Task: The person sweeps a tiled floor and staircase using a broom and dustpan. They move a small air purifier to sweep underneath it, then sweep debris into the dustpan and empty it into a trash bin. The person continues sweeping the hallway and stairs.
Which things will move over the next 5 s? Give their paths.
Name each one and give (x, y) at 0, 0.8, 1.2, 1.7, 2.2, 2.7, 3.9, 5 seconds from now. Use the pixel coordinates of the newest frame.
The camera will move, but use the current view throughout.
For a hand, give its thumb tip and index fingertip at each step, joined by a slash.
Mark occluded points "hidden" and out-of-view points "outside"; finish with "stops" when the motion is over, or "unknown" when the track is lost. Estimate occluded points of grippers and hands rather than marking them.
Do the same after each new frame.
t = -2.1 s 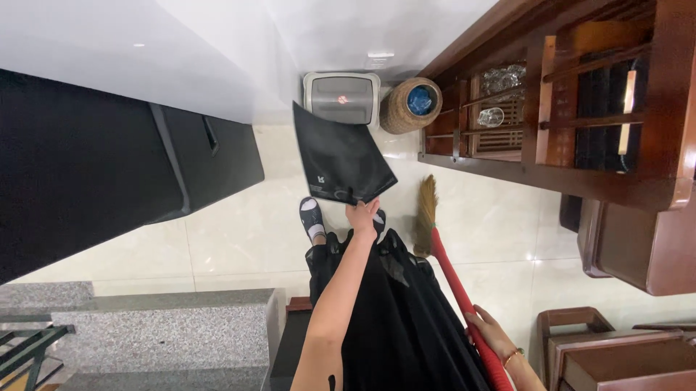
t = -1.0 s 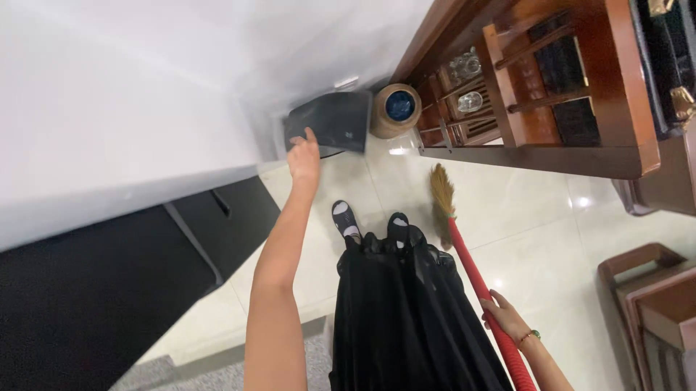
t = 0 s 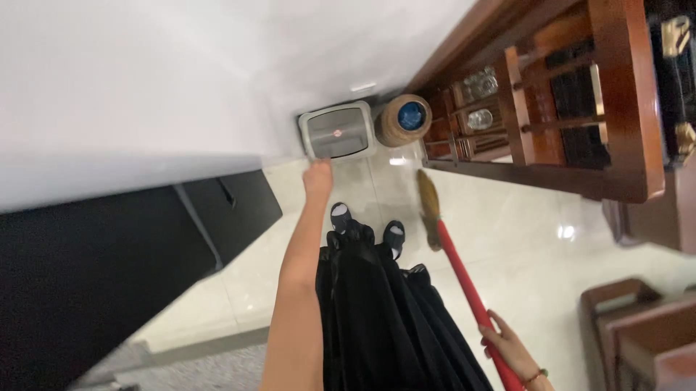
red-handled straw broom: (465, 282) (340, 281) (218, 369) outside outside outside outside outside
left hand: (320, 171)/(326, 170) (316, 331)/(321, 325) (235, 360)/(248, 342) outside/(144, 373) outside/(52, 384) outside outside outside
right hand: (480, 327)/(486, 311) (395, 296)/(382, 269) (217, 383)/(225, 360) outside outside outside outside outside

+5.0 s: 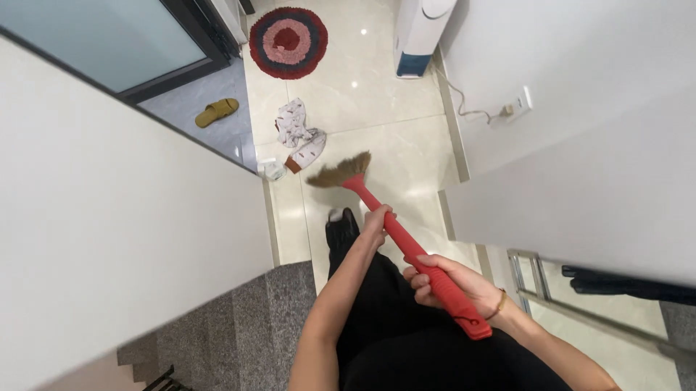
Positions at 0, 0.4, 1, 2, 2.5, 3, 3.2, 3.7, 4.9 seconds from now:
red-handled straw broom: (398, 235) (362, 123) (331, 2) outside outside outside (352, 33) outside (377, 1)
left hand: (390, 210)/(388, 211) (363, 117)/(360, 127) (342, 13)/(345, 39) outside outside outside outside outside outside
right hand: (416, 257)/(418, 270) (378, 116)/(379, 127) outside outside outside (328, 7)/(330, 21) (324, 37)/(332, 53) outside/(351, 13) outside

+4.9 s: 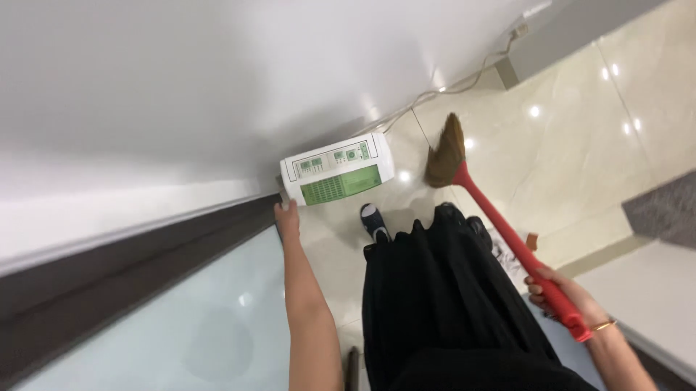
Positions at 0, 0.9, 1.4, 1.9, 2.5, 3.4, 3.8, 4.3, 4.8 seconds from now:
red-handled straw broom: (498, 222) (425, 235) (371, 212) (410, 225) (469, 253) (444, 257) (437, 255) (443, 221) (375, 178)
white and green air purifier: (337, 172) (330, 178) (339, 184) (321, 183) (328, 196) (332, 197) (326, 187) (335, 185) (344, 176)
left hand: (294, 199)/(277, 203) (295, 204)/(291, 210) (310, 221)/(307, 232) (320, 155)/(301, 150) (365, 159)/(341, 142) (372, 178)/(357, 148) (366, 169)/(352, 139) (348, 207)/(332, 186) (296, 199)/(284, 195)
right hand: (536, 270)/(530, 268) (451, 291)/(446, 292) (396, 265)/(393, 253) (447, 284)/(440, 271) (518, 338)/(521, 314) (483, 332)/(490, 301) (464, 309)/(453, 299) (465, 241)/(477, 231) (345, 153)/(344, 139)

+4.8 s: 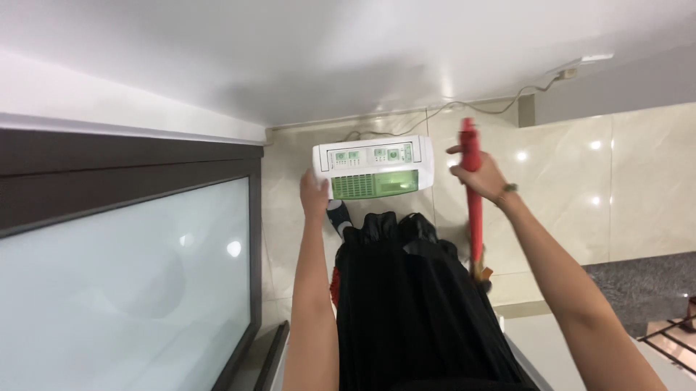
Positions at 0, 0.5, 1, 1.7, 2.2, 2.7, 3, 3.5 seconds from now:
red-handled straw broom: (475, 212) (459, 239) (538, 316) (514, 361) (503, 360) (520, 363) (540, 372) outside
white and green air purifier: (373, 168) (372, 172) (375, 176) (371, 179) (373, 191) (395, 200) (417, 204) (445, 204)
left hand: (326, 179)/(310, 169) (366, 164)/(356, 142) (373, 166)/(361, 148) (374, 179)/(362, 164) (375, 195)/(366, 185) (403, 204)/(393, 197) (425, 208)/(416, 199) (452, 205)/(444, 193)
right hand: (451, 174)/(451, 158) (438, 214)/(445, 210) (530, 330)/(534, 307) outside/(508, 379) outside/(497, 377) outside/(514, 380) outside/(531, 385) outside

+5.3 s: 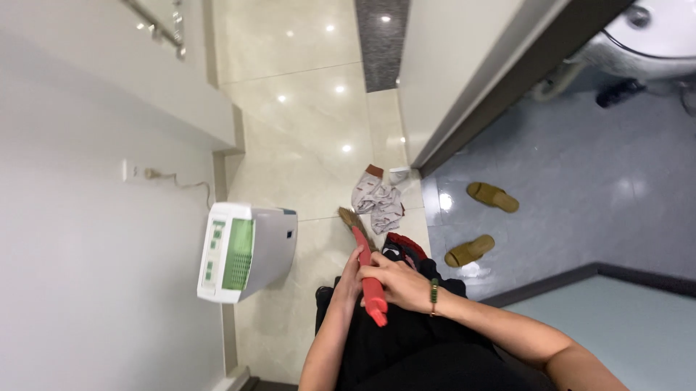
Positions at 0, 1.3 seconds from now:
red-handled straw broom: (365, 261) outside
left hand: (364, 247)/(375, 253) (251, 372)/(263, 369)
right hand: (361, 305)/(356, 284) outside

